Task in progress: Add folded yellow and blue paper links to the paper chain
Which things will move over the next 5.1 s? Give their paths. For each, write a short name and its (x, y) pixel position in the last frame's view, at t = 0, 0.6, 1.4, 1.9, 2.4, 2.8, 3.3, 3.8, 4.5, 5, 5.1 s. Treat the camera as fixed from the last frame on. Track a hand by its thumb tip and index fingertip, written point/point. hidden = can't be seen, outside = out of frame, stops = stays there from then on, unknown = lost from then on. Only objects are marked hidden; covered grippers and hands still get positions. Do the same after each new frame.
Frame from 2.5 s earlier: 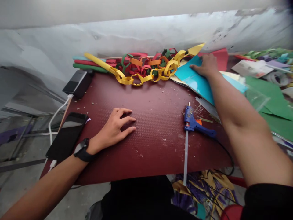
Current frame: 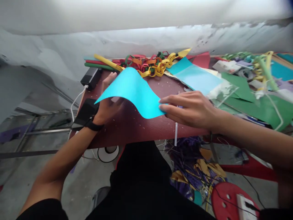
blue paper sheet: (133, 92) (138, 109) (137, 104) (139, 106) (140, 108) (142, 107) (142, 106) (141, 105) (140, 106) (137, 106) (136, 105)
right hand: (165, 108)/(161, 110) (164, 112)/(159, 109) (142, 115)/(138, 104) (141, 123)/(136, 110) (142, 123)/(137, 110) (144, 121)/(136, 108) (144, 120)/(136, 106) (143, 119)/(136, 103) (143, 118)/(137, 111) (134, 117)/(136, 109) (130, 118)/(133, 107)

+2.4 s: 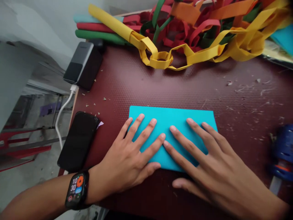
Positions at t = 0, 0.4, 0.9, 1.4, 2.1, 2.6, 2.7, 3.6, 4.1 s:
blue paper sheet: (170, 136) (174, 136) (174, 136) (174, 136) (170, 133) (165, 134) (163, 132) (168, 133) (174, 143)
left hand: (155, 163)/(164, 135) (159, 164)/(164, 135) (160, 164)/(163, 134) (160, 163)/(162, 133) (149, 157)/(159, 130) (138, 158)/(145, 121) (138, 158)/(145, 120) (131, 166)/(142, 119) (150, 165)/(168, 135)
right hand: (170, 176)/(162, 143) (174, 168)/(163, 141) (174, 167)/(163, 140) (174, 169)/(165, 140) (173, 159)/(163, 138) (155, 155)/(160, 134) (148, 154)/(155, 131) (199, 157)/(214, 131) (194, 141)/(195, 113)

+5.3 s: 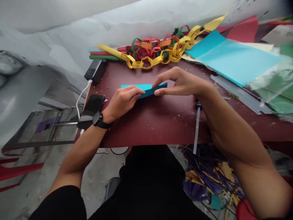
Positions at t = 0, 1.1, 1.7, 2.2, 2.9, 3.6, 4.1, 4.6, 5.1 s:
blue paper sheet: (146, 90) (156, 90) (152, 89) (142, 83) (139, 93) (130, 83) (131, 91) (132, 86) (136, 80)
left hand: (142, 99)/(147, 99) (131, 81)/(132, 81) (130, 81)/(130, 82) (121, 74)/(120, 78) (122, 82)/(123, 82) (97, 68)/(98, 78) (114, 75)/(113, 79) (135, 87)/(136, 79) (138, 92)/(136, 78)

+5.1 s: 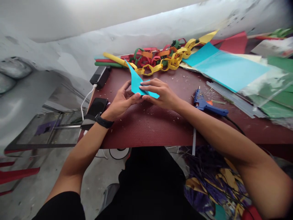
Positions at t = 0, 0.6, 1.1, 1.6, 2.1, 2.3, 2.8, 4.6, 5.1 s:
blue paper sheet: (139, 84) (143, 85) (139, 88) (139, 87) (139, 88) (140, 88) (140, 89) (145, 95) (149, 89)
left hand: (141, 94)/(139, 82) (145, 96)/(142, 95) (146, 94)/(142, 97) (147, 94)/(144, 97) (145, 93)/(143, 98) (146, 94)/(143, 99) (146, 96)/(141, 100) (122, 84)/(114, 80) (130, 85)/(125, 84)
right hand: (143, 99)/(137, 90) (142, 99)/(138, 90) (142, 99)/(137, 95) (142, 98)/(136, 95) (142, 98)/(137, 96) (144, 98)/(138, 96) (142, 100)/(138, 98) (167, 78)/(172, 76) (157, 76)/(157, 64)

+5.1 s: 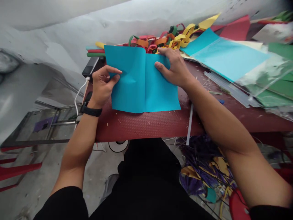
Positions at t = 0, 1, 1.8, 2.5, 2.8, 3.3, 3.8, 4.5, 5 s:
blue paper sheet: (144, 81) (148, 104) (147, 108) (148, 104) (150, 102) (151, 96) (151, 93) (149, 77) (148, 76)
left hand: (122, 75)/(118, 75) (146, 74)/(140, 78) (146, 76)/(141, 84) (144, 78)/(139, 81) (144, 75)/(138, 79) (136, 74)/(127, 78) (135, 71)/(125, 75) (125, 62)/(119, 61) (119, 55)/(116, 67)
right hand: (152, 66)/(152, 53) (144, 76)/(150, 77) (140, 81)/(146, 82) (148, 76)/(156, 77) (148, 74)/(157, 76) (157, 70)/(169, 73) (159, 72)/(170, 74) (165, 57)/(174, 59) (167, 57)/(175, 58)

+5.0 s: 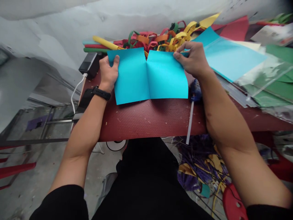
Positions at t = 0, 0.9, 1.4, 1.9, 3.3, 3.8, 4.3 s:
blue paper sheet: (149, 75) (151, 71) (149, 67) (147, 65) (135, 74) (138, 76) (136, 80)
left hand: (119, 51)/(115, 63) (124, 55)/(119, 65) (116, 52)/(113, 62) (121, 59)/(112, 59) (128, 70)/(123, 63) (131, 74)/(129, 62) (135, 65)/(130, 62)
right hand: (169, 55)/(176, 56) (183, 51)/(184, 26) (183, 45)/(190, 26) (174, 53)/(172, 42) (207, 35)/(209, 31) (162, 68)/(154, 55) (153, 83)/(155, 88)

